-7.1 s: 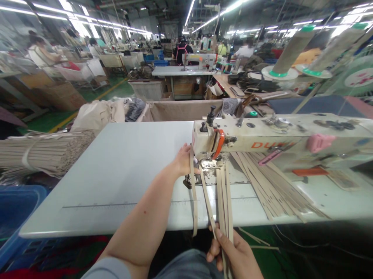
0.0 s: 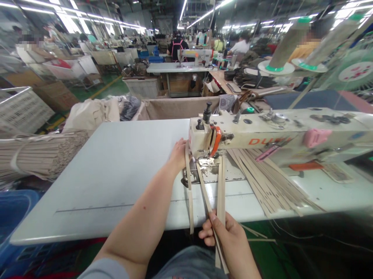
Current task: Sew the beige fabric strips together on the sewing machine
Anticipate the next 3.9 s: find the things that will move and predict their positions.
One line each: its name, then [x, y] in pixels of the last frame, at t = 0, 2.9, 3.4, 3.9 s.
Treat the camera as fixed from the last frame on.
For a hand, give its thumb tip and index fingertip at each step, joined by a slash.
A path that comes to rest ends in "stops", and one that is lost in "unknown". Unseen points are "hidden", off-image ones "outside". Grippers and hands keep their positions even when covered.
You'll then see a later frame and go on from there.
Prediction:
right hand: [209, 209]/[208, 215] [211, 224]/[206, 225] [210, 220]/[205, 225] [210, 219]/[205, 226]

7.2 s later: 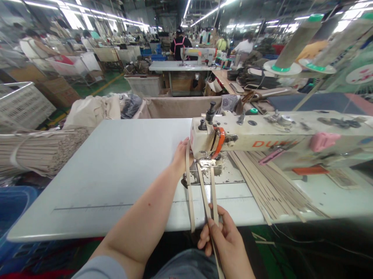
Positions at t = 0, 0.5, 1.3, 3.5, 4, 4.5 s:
bunch of beige fabric strips: [216, 217] [217, 217] [218, 225] [209, 216] [209, 215] [211, 209]
beige fabric strip: [208, 215] [209, 213] [201, 178] hidden hidden hidden
left hand: [194, 151]/[199, 143] [193, 155]/[196, 151] [195, 170]/[196, 149] unknown
right hand: [208, 214]/[208, 207] [209, 211]/[208, 208] [218, 224]/[211, 236] [208, 210]/[206, 200] [208, 208]/[205, 199] [218, 206]/[215, 200]

